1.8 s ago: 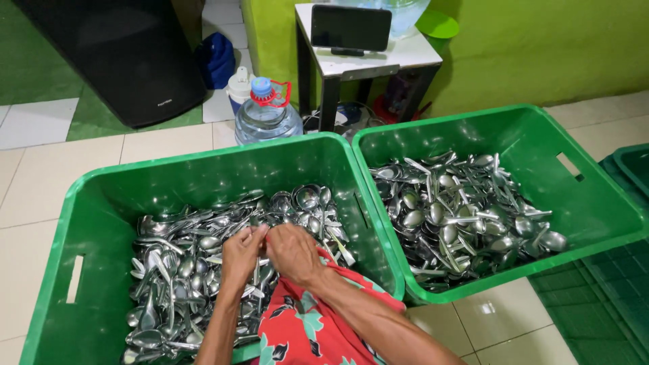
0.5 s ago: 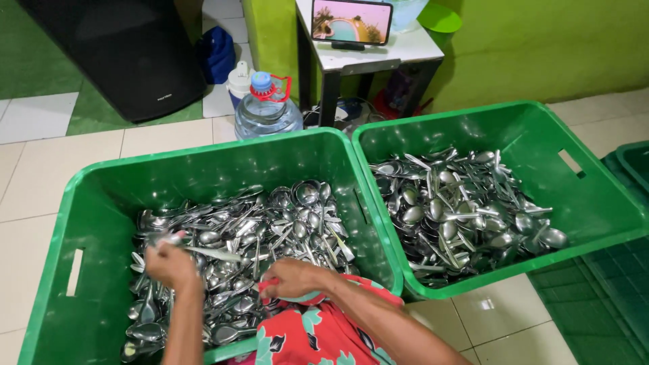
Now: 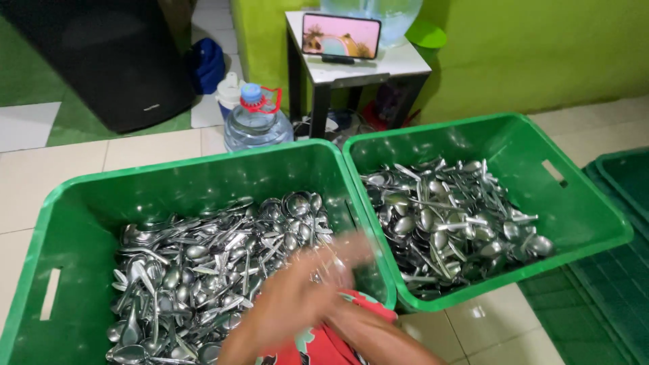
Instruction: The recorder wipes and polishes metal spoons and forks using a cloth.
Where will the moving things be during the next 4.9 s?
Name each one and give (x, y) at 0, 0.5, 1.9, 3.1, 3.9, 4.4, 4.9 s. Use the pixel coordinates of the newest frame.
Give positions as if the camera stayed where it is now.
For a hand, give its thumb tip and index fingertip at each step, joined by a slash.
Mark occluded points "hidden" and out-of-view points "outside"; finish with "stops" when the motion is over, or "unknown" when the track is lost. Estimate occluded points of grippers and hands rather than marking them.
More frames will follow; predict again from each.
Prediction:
red floral cloth: (324, 340) (306, 340) (298, 307) (301, 313) (303, 325) stops
metal spoon: hidden hidden (216, 244) (256, 229) (261, 234) (260, 245) (266, 238)
left hand: (354, 290)/(350, 250) (275, 359)/(295, 308) (226, 254)/(215, 245) (241, 248)/(254, 249) (252, 252)/(259, 258) (254, 254)/(263, 260) (259, 249)/(269, 257)
right hand: (268, 298)/(274, 299) (263, 280)/(273, 281) (270, 225)/(280, 222) (294, 204)/(295, 196) (271, 217)/(275, 217) (269, 227)/(268, 229) (275, 212)/(280, 197)

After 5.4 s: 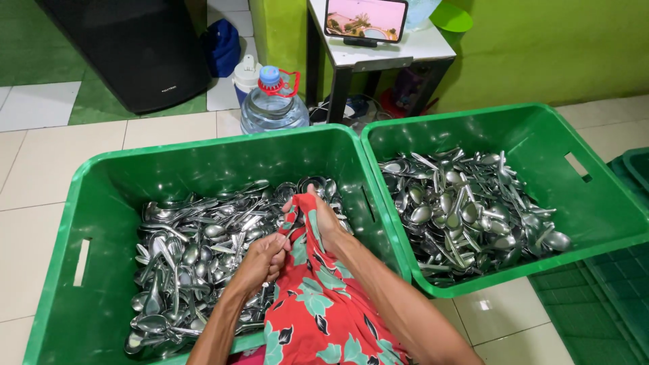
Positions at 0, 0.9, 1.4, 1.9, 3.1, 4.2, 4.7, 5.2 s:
red floral cloth: (316, 294) (313, 285) (317, 304) (312, 296) (312, 302) (312, 298) (311, 316) (314, 316)
metal spoon: (293, 227) (253, 207) (273, 210) (292, 195) (273, 207) (254, 246) (249, 224) (243, 231)
left hand: (281, 240)/(288, 248) (250, 225)/(260, 230) (274, 234)/(276, 244) (291, 242)/(293, 245) (273, 227)/(262, 204) (224, 210)/(246, 214) (244, 207)/(263, 211) (221, 209)/(239, 212)
right hand: (312, 185)/(286, 208) (330, 180)/(312, 182) (273, 220)/(274, 225) (295, 202)/(293, 212) (280, 215)/(281, 226) (296, 206)/(292, 227) (265, 235)/(258, 241) (263, 249)/(263, 263)

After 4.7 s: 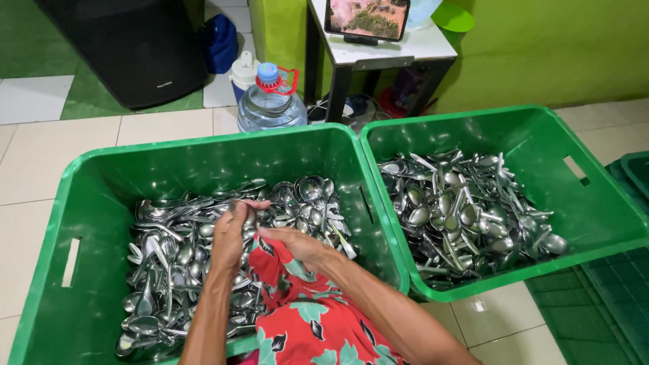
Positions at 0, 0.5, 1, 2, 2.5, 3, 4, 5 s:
metal spoon: (248, 221) (242, 227) (245, 229) (278, 203) (283, 216) (276, 216) (282, 201) (244, 241)
left hand: (244, 204)/(263, 208) (220, 205)/(238, 208) (222, 207)/(240, 213) (263, 225)/(274, 237) (270, 232)/(282, 241) (272, 232)/(280, 233) (272, 225)/(278, 228) (220, 210)/(238, 215)
right hand: (264, 232)/(257, 238) (262, 246)/(261, 260) (256, 247)/(274, 261) (282, 218)/(279, 205) (294, 211)/(293, 204) (281, 208)/(280, 203) (277, 214)/(276, 210) (263, 257)/(270, 263)

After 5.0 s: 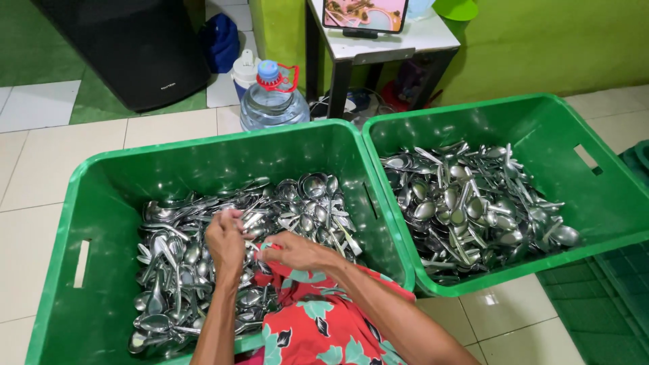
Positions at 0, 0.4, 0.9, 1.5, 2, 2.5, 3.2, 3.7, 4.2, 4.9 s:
red floral cloth: (316, 316) (324, 319) (319, 321) (318, 305) (316, 313) (319, 301) (314, 329) (310, 302) (310, 288) (313, 289)
metal spoon: (246, 241) (243, 235) (231, 245) (225, 220) (277, 229) (288, 221) hidden hidden hidden hidden
left hand: (222, 211)/(240, 215) (224, 223)/(235, 224) (203, 223)/(212, 223) (228, 222)/(250, 231) (281, 250)/(283, 258) (281, 233)/(287, 230) (282, 197)/(294, 184) (236, 244)/(234, 248) (236, 237)/(231, 233) (236, 217)/(233, 215)
right hand: (266, 257)/(273, 263) (261, 246)/(261, 239) (261, 273)/(270, 269) (284, 232)/(277, 228) (288, 226)/(284, 218) (302, 199)/(298, 196) (283, 236)/(290, 237) (295, 227)/(286, 221) (284, 220)/(286, 215) (312, 197)/(317, 196)

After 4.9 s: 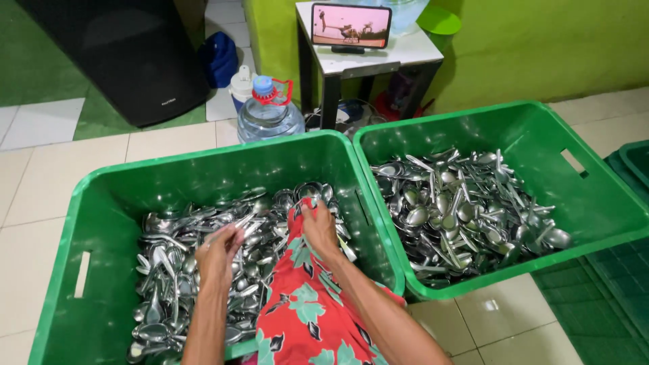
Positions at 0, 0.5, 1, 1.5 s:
red floral cloth: (309, 299) (309, 306) (311, 315) (306, 297)
metal spoon: (235, 226) (270, 223) (270, 238) (245, 213)
left hand: (231, 229)/(228, 227) (264, 247)/(273, 248) (261, 247)/(270, 258) (256, 237)/(256, 250)
right hand: (306, 207)/(311, 206) (308, 204)/(308, 209) (278, 227)/(274, 219) (300, 206)/(296, 206)

